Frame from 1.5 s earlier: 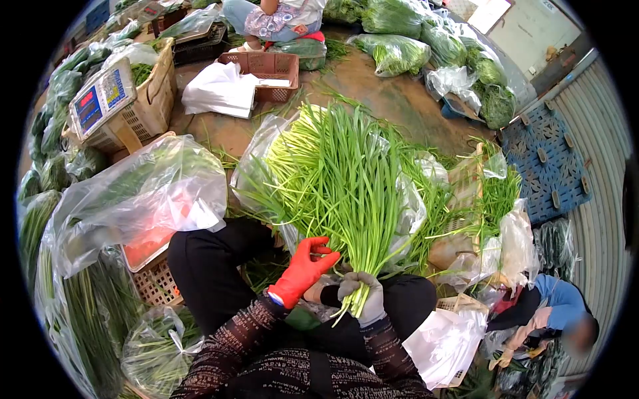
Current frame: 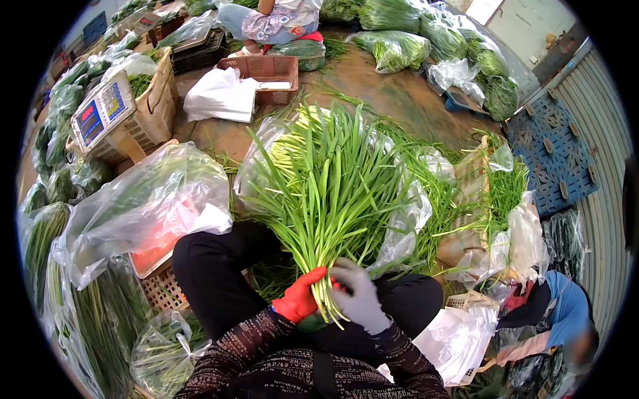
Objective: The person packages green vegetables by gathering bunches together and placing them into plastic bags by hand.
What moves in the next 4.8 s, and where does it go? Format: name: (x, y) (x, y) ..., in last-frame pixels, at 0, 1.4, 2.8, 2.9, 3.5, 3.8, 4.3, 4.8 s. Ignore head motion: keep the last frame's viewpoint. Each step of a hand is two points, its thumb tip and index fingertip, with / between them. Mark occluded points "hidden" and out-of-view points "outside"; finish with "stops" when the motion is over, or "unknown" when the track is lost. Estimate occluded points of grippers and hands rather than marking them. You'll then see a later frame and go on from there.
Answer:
bunch of green garlic chives: (321, 214) (320, 207) (313, 209) (316, 211) (408, 227) (457, 226) (410, 227) (349, 210)
left hand: (320, 271)/(334, 266) (329, 289)/(329, 277) (322, 278)/(321, 267) (326, 279)/(327, 269) (358, 321)/(370, 282) (343, 295)/(353, 277) (336, 269)/(358, 267) (347, 283)/(349, 275)
right hand: (329, 291)/(332, 268) (342, 217)/(362, 209) (353, 281)/(356, 268) (326, 287)/(338, 261) (400, 274)/(391, 260) (442, 285)/(436, 262) (389, 287)/(376, 264) (351, 272)/(353, 262)

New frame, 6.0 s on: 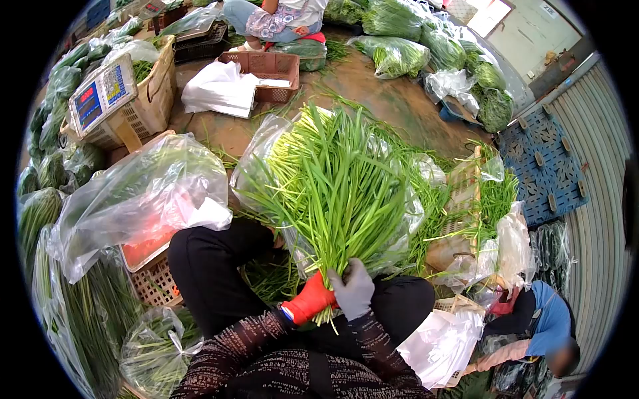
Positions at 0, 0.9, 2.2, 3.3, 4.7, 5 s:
bunch of green garlic chives: (334, 214) (332, 213) (89, 317) (103, 335) (108, 214) (114, 202)
clear plastic bag: (145, 198) (145, 198) (145, 198) (137, 199) (103, 216) (115, 197)
left hand: (346, 292)/(340, 269) (337, 295)/(338, 282) (111, 236)/(102, 214) (97, 241)/(83, 220) (58, 240)/(55, 244) (53, 222)/(54, 208)
right hand: (333, 271)/(350, 262) (423, 256)/(412, 251) (145, 339)/(111, 308) (108, 283)/(86, 273) (151, 188)/(156, 182) (169, 141)/(177, 133)

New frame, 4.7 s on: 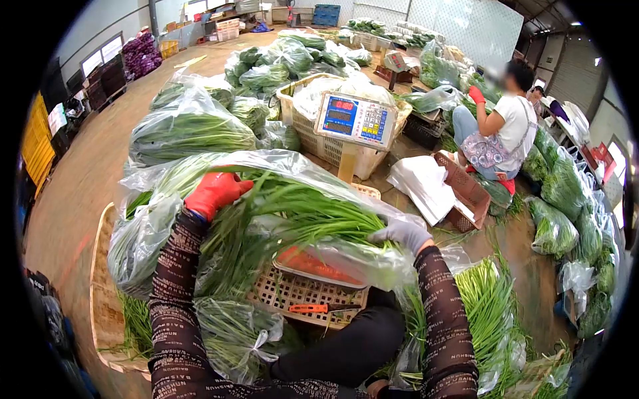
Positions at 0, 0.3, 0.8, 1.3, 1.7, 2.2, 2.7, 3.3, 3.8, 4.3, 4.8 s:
bunch of green garlic chives: (300, 211) (317, 213) (326, 237) (338, 251) stops
clear plastic bag: (295, 209) (322, 211) (333, 215) (378, 273) stops
bunch of green garlic chives: hidden hidden hidden hidden hidden (472, 355) (460, 342) (466, 341) (462, 340) (459, 320) (431, 315)
left hand: (250, 189)/(238, 183) (264, 175)/(269, 163) (269, 176)/(264, 156) (310, 174)/(325, 178) (425, 377)/(428, 362) (440, 371)/(439, 367) (431, 362)/(430, 366) (428, 360)/(430, 354) (432, 364)/(432, 364) (428, 337)/(431, 345) (422, 366)/(421, 354)
right hand: (371, 242)/(369, 236) (410, 224)/(414, 220) (425, 218)/(421, 222) (499, 305)/(495, 294) (456, 377)/(456, 375) (448, 386)/(444, 388) (449, 396)/(449, 395) (465, 380)/(462, 378) (441, 368)/(448, 364) (447, 387)/(446, 382) (481, 395)/(487, 395)

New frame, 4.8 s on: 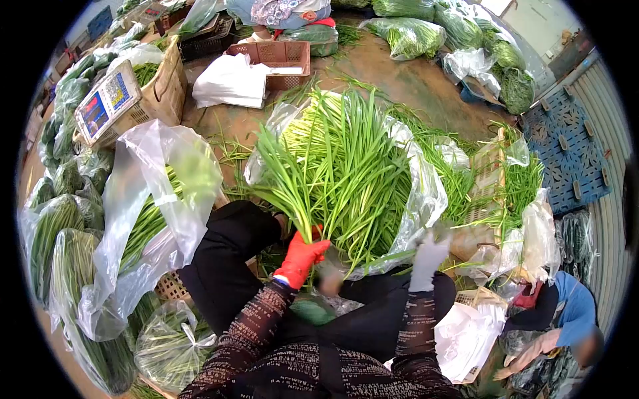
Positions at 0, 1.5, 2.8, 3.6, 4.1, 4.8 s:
bunch of green garlic chives: (290, 190) (284, 196) (292, 201) (305, 202) (315, 195) (316, 193)
left hand: (327, 243)/(320, 231) (317, 235)/(328, 232) (320, 238)/(329, 237) (334, 248)/(342, 244) (331, 249)/(339, 248) (334, 255)/(340, 250)
right hand: (430, 228)/(439, 223) (387, 228)/(390, 223) (349, 227)/(379, 213) (364, 245)/(375, 238) (343, 248)/(345, 238) (365, 209)/(360, 210)

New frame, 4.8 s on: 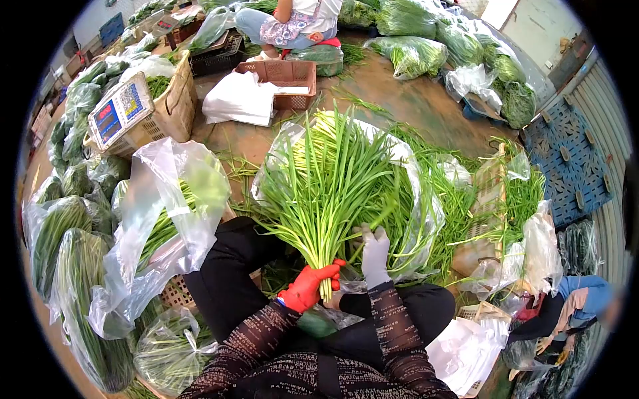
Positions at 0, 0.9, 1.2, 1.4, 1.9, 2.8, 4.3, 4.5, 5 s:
bunch of green garlic chives: (319, 209) (315, 210) (309, 205) (306, 203) (297, 202) (307, 208) (302, 205) (291, 207) (236, 160)
left hand: (336, 268)/(342, 264) (334, 269)/(339, 265) (317, 258)/(327, 251) (311, 253)/(325, 249) (301, 254)/(315, 246) (315, 269)/(323, 254) (335, 274)/(338, 260) (321, 264)/(323, 253) (262, 209)/(263, 193)
right hand: (367, 225)/(362, 226) (355, 226)/(356, 226) (333, 297)/(325, 295) (425, 248)/(420, 256) (334, 237)/(350, 236) (380, 224)/(378, 220) (333, 291)/(339, 279) (330, 295)/(333, 281) (357, 233)/(366, 199)

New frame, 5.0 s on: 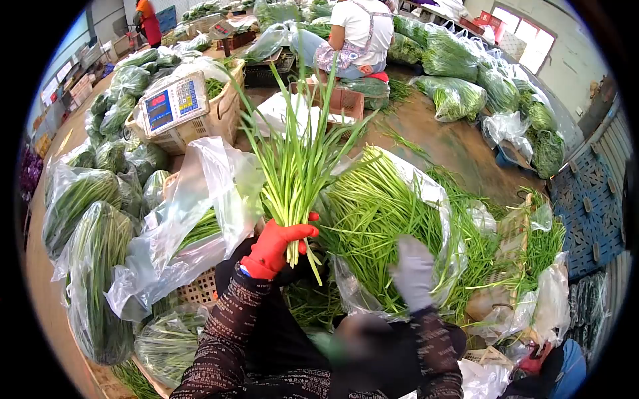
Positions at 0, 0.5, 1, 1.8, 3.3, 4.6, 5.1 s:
clear plastic bag: (190, 227) (190, 227) (190, 227) (190, 227) (190, 227) (197, 222) (169, 217)
bunch of green garlic chives: (293, 180) (294, 191) (301, 191) (298, 189) (388, 248) (116, 322) (158, 234)
left hand: (310, 229)/(312, 214) (309, 236)/(311, 221) (313, 235)/(314, 219) (313, 233)/(312, 220) (385, 306)/(384, 301) (141, 251)/(144, 232) (98, 238)/(91, 209)
right hand: (388, 265)/(402, 235) (371, 255)/(366, 246) (482, 282)/(484, 281) (412, 244)/(420, 238) (389, 295)/(390, 286) (151, 282)/(121, 266) (192, 196)/(201, 178)

